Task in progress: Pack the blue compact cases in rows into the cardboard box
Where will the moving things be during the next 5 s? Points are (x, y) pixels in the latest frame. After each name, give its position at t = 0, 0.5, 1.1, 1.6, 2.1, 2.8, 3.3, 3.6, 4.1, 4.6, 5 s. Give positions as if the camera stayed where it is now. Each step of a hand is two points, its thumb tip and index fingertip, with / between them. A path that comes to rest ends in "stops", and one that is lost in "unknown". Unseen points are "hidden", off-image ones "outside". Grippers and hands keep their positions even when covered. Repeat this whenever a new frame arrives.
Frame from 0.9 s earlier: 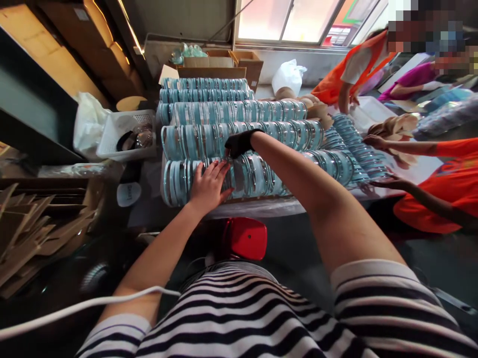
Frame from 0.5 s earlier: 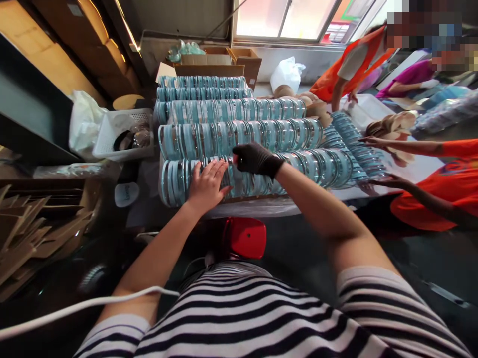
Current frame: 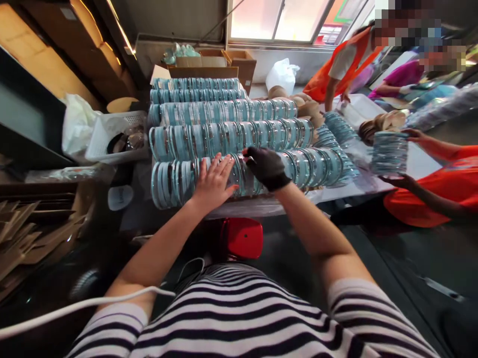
left hand: (234, 186)/(232, 163) (239, 185)/(239, 163) (256, 184)/(257, 162) (255, 185)/(256, 163) (273, 181)/(274, 159) (273, 182)/(277, 160) (288, 183)/(291, 161) (289, 182)/(293, 162) (306, 182)/(310, 158) (303, 179)/(305, 159) (307, 177)/(306, 158)
right hand: (242, 167)/(239, 162) (249, 179)/(245, 179) (259, 157)/(253, 151) (266, 193)/(260, 191) (276, 155)/(269, 150) (281, 195)/(277, 193) (288, 149)/(282, 150) (297, 190)/(293, 188) (314, 146)/(314, 145) (309, 168)/(302, 166) (313, 189)/(303, 188)

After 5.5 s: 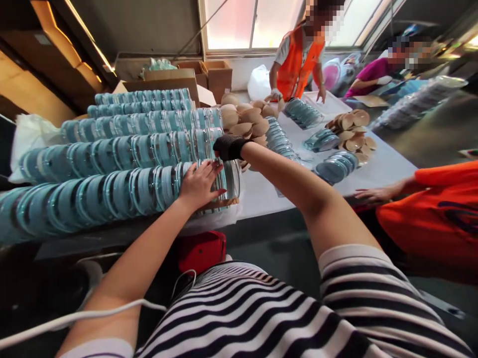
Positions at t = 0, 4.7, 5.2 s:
left hand: (223, 189)/(222, 166) (78, 246)/(76, 242) (92, 266)/(98, 264)

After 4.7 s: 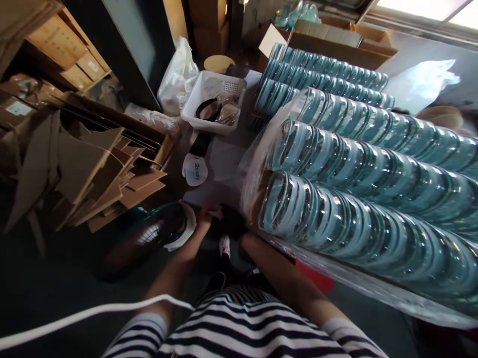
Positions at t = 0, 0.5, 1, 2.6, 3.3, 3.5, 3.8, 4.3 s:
stack of white oval Sbeauty cards: hidden (239, 243) (383, 357) outside outside outside outside outside
left hand: (214, 211)/(213, 207) (236, 249)/(238, 249) (362, 327)/(354, 321) outside/(440, 335) outside outside outside outside

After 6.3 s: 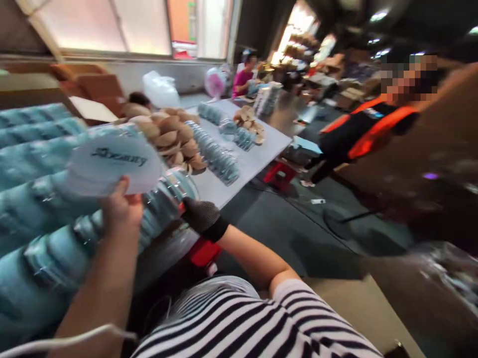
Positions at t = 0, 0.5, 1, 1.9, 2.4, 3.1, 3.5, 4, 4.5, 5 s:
stack of white oval Sbeauty cards: (116, 165) (114, 164) (118, 169) (109, 207) (88, 222) (92, 184) (90, 182) (96, 182) (97, 177) (45, 221)
white oval Sbeauty card: hidden hidden hidden (141, 193) (133, 196) (152, 220) (151, 212) hidden hidden hidden
left hand: (131, 179)/(112, 168) (124, 175)/(105, 165) (131, 179)/(117, 171) (136, 220)/(126, 206) (134, 222)/(121, 219) (101, 194)/(81, 186) (100, 192)/(78, 182) (105, 191)/(87, 181) (113, 191)/(103, 184) (97, 225)/(91, 214)
right hand: (177, 211)/(179, 204) (175, 210)/(169, 214) (157, 170)/(159, 149) (158, 206)/(153, 190) (183, 188)/(183, 192) (161, 223)/(162, 218) (163, 218)/(166, 217) (156, 221)/(156, 228) (150, 189)/(157, 178) (143, 212)/(153, 197)

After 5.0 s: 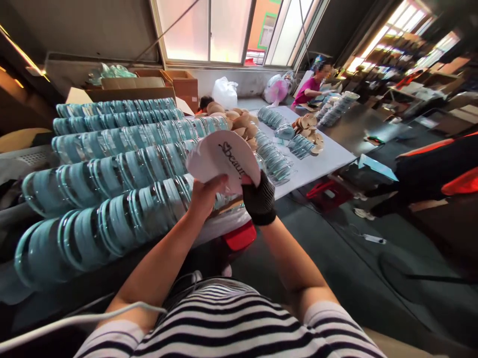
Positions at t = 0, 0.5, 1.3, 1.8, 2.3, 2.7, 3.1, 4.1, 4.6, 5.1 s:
stack of white oval Sbeauty cards: (203, 164) (193, 152) (191, 154) (195, 155) (179, 153) (163, 152) (167, 155) hidden hidden (187, 171)
white oval Sbeauty card: (232, 161) (220, 188) hidden hidden hidden hidden hidden hidden hidden hidden
white oval Sbeauty card: hidden hidden hidden hidden (214, 138) (211, 201) (204, 195) hidden hidden hidden
left hand: (226, 174)/(220, 168) (201, 164)/(190, 155) (197, 163)/(185, 154) (205, 164)/(192, 155) (196, 164)/(185, 154) (176, 164)/(161, 155) (181, 164)/(164, 153) unknown
right hand: (246, 176)/(247, 170) (225, 200)/(228, 194) (224, 199)/(224, 203) unknown

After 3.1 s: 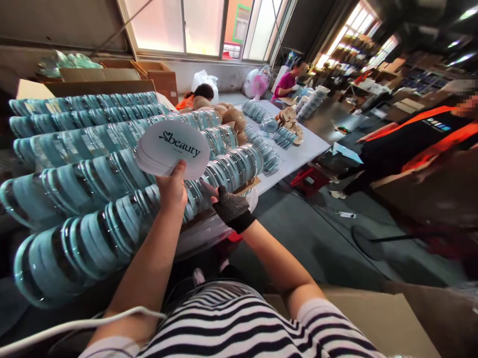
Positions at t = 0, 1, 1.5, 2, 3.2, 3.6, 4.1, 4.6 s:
stack of white oval Sbeauty cards: (173, 150) hidden hidden (196, 166) (150, 162) (149, 164) (150, 161) (152, 160)
white oval Sbeauty card: hidden hidden hidden hidden (208, 216) (196, 203) hidden hidden
right hand: (216, 199)/(219, 193) (195, 195)/(186, 206) (193, 197)/(200, 205) (222, 169)/(226, 149) (214, 210)/(214, 207) (201, 205)/(203, 200) (197, 205)/(196, 208) (198, 168)/(196, 156)

